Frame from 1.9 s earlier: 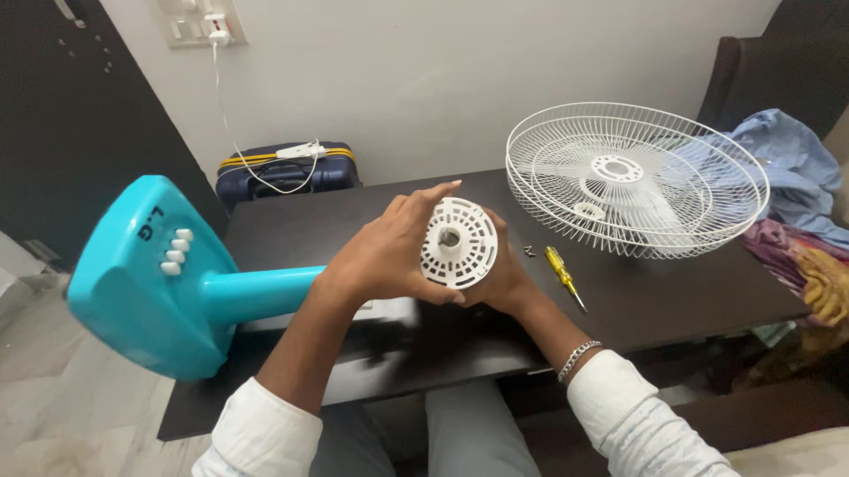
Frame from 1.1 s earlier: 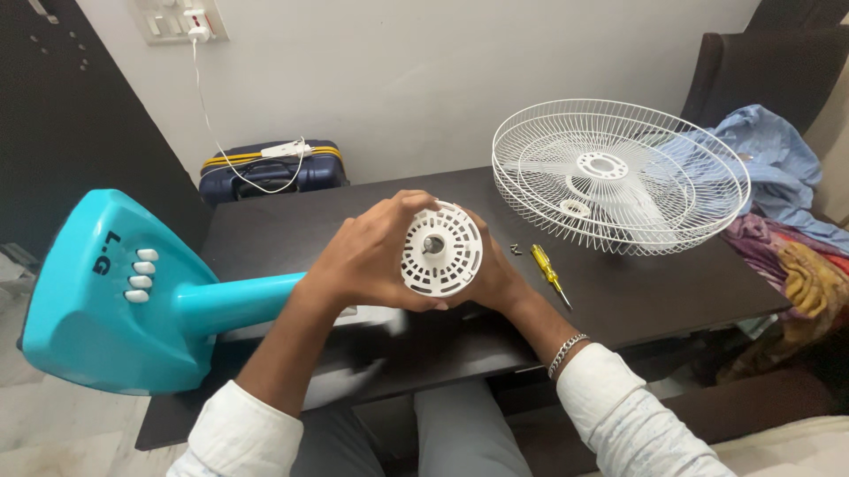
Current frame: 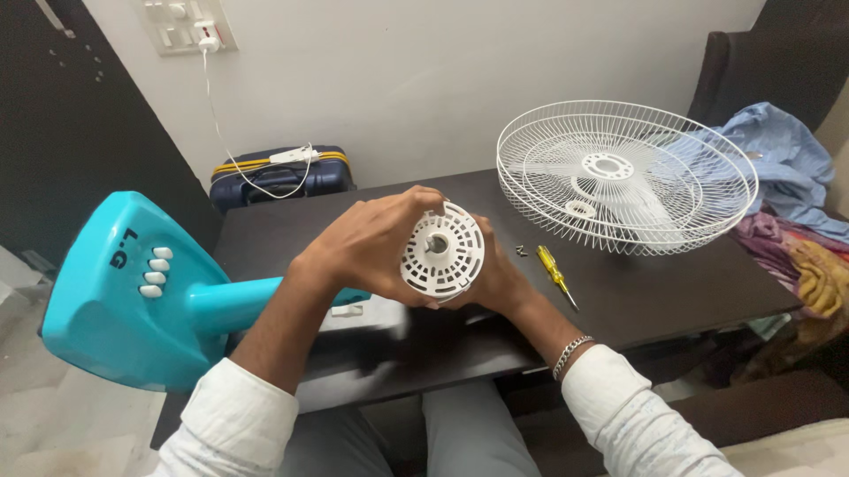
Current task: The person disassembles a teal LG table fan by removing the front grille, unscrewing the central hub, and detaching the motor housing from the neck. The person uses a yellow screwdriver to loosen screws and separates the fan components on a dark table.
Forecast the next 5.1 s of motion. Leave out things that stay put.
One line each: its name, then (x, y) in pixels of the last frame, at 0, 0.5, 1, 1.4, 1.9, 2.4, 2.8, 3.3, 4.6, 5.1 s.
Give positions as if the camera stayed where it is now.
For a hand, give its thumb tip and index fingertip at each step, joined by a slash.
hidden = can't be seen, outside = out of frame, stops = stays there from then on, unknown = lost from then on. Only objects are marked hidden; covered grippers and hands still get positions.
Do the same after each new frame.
teal table fan with white motor housing: (252, 302) (262, 293) (262, 299) (252, 306) (238, 300) (241, 303) (246, 301) (261, 281) (255, 277) (257, 275)
round white perforated motor cover: (442, 249) (444, 250) (443, 248) (439, 247) (433, 241) (436, 249) (442, 252) (442, 251) (420, 265) (433, 271)
left hand: (430, 302)/(437, 207) (456, 303)/(423, 209) (460, 306)/(421, 200) (439, 309)/(435, 199) (396, 297)/(408, 185) (396, 296)/(389, 199) (405, 296)/(399, 220) (408, 293)/(396, 222) (399, 310)/(391, 230) (399, 296)/(385, 236)
right hand: (426, 302)/(454, 218) (427, 276)/(456, 214) (430, 277)/(463, 215) (425, 304)/(461, 213) (424, 300)/(469, 207) (429, 305)/(475, 210) (432, 303)/(476, 214) (438, 306)/(480, 202) (423, 321)/(407, 224) (379, 302)/(371, 243)

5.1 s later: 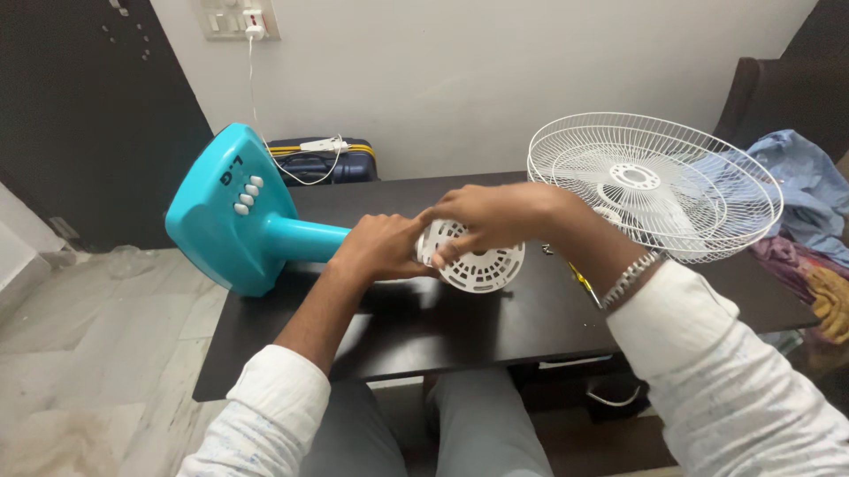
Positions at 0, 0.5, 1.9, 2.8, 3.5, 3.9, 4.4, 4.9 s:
teal table fan with white motor housing: (313, 241) (308, 241) (320, 236) (317, 229) (330, 220) (338, 222) (338, 225) (343, 227)
left hand: (438, 275)/(428, 219) (438, 276)/(424, 236) (437, 272)/(416, 244) (437, 273)/(453, 206) (425, 278)/(456, 167) (463, 310)/(514, 199) (458, 295)/(520, 212) (460, 290)/(519, 206)
right hand: (431, 271)/(421, 221) (414, 245)/(426, 222) (403, 225)/(437, 222) (530, 191)/(509, 162) (473, 289)/(497, 206) (471, 288)/(496, 207) (467, 289)/(504, 214) (468, 289)/(491, 213)

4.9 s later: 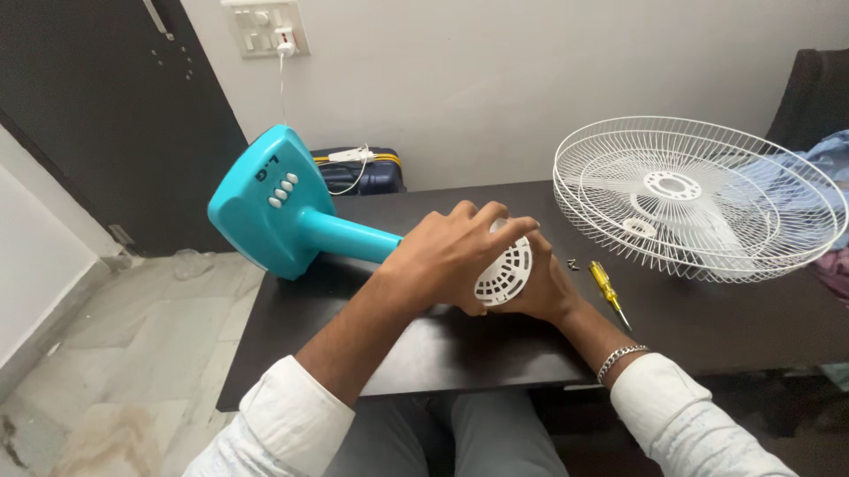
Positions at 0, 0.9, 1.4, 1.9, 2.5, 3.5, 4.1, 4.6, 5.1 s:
round white perforated motor cover: (492, 262) (479, 274) (477, 281) (482, 270) (481, 266) (485, 253) stops
left hand: (471, 306)/(533, 220) (467, 347)/(457, 201) (484, 325)/(468, 233) (485, 324)/(476, 229) (496, 317)/(466, 239) (506, 304)/(468, 201) (508, 300)/(501, 213) (491, 303)/(504, 205) (502, 309)/(505, 220)
right hand: (484, 303)/(509, 225) (482, 303)/(518, 239) (480, 293)/(510, 242) (480, 302)/(515, 232) (478, 305)/(514, 228) (486, 302)/(519, 222) (490, 299)/(533, 216) (488, 303)/(531, 220) (487, 307)/(529, 223)

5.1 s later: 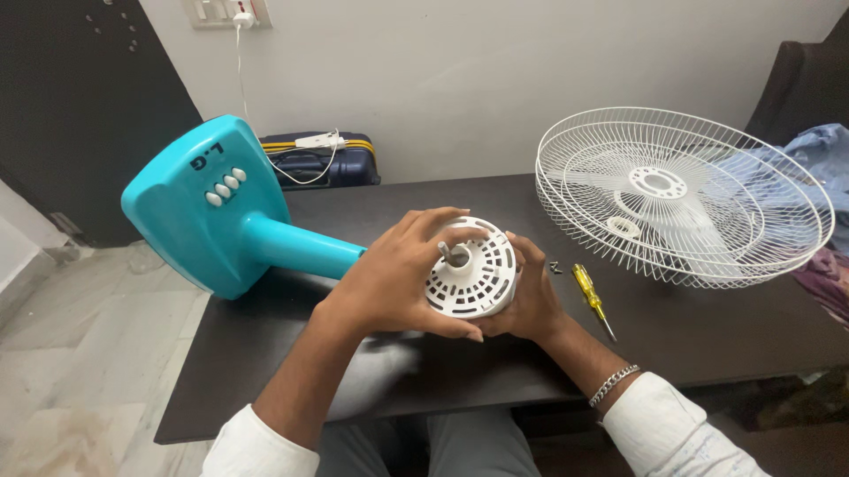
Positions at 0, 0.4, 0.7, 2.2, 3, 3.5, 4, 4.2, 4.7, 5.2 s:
teal table fan with white motor housing: (305, 248) (305, 251) (305, 252) (290, 254) (273, 273) (286, 275) (270, 289) (265, 289) (274, 283) (282, 291)
round white perforated motor cover: (464, 266) (464, 267) (466, 267) (457, 279) (458, 283) (468, 278) (468, 273) (466, 271) (467, 266) (473, 280)
left hand: (476, 337)/(481, 234) (463, 330)/(489, 242) (464, 326)/(491, 243) (414, 317)/(429, 209) (415, 320)/(417, 228) (442, 326)/(408, 240) (430, 308)/(396, 221) (427, 308)/(405, 217) (440, 321)/(426, 209) (481, 347)/(480, 214)
right hand: (461, 326)/(508, 235) (462, 324)/(510, 237) (464, 323)/(511, 236) (460, 329)/(500, 240) (460, 325)/(497, 238) (475, 289)/(497, 227) (472, 309)/(499, 238) (469, 323)/(493, 237) (471, 302)/(499, 227) (462, 331)/(509, 231)

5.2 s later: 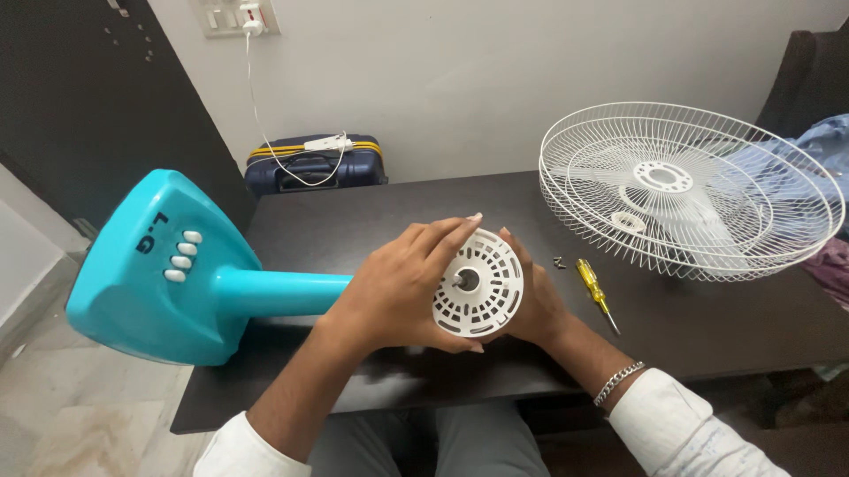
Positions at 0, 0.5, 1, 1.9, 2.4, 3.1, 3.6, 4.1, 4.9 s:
teal table fan with white motor housing: (283, 294) (280, 295) (276, 303) (271, 277) (325, 245) stops
round white perforated motor cover: (471, 282) (466, 288) (466, 290) (451, 306) (450, 321) (437, 353) (438, 352) (438, 355) (394, 367)
left hand: (479, 349)/(476, 216) (465, 352)/(483, 227) (470, 354)/(485, 228) (458, 290)/(477, 248) (471, 312)/(476, 280) (452, 356)/(462, 334) (459, 355)/(462, 334) (452, 357)/(459, 336) (411, 395)/(409, 322)
right hand: (463, 332)/(507, 233) (458, 327)/(518, 254) (460, 318)/(509, 250) (465, 302)/(490, 267) (469, 305)/(493, 299) (477, 332)/(478, 297) (479, 349)/(468, 271) (477, 349)/(467, 280) (427, 390)/(439, 314)

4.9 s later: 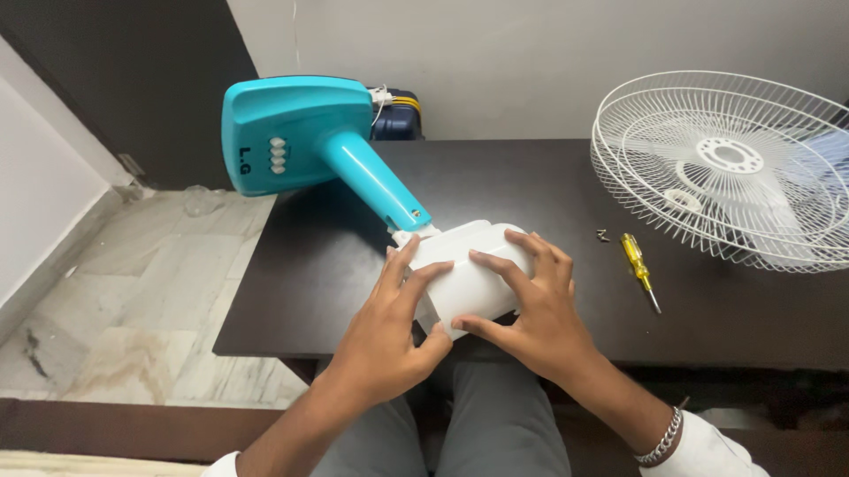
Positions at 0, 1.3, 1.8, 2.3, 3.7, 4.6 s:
teal table fan with white motor housing: (375, 182) (368, 191) (370, 187) (357, 192) (381, 200) (364, 220)
round white perforated motor cover: (427, 305) (394, 315) (392, 314) (387, 321) (472, 330) (497, 318)
left hand: (442, 330)/(447, 262) (405, 347)/(416, 284) (413, 346)/(405, 301) (408, 343)/(397, 310) (426, 334)/(468, 250) (413, 263)/(401, 214)
right hand: (457, 329)/(475, 260) (434, 342)/(433, 281) (435, 341)/(436, 284) (434, 342)/(437, 284) (549, 324)/(519, 262) (542, 335)/(544, 318)

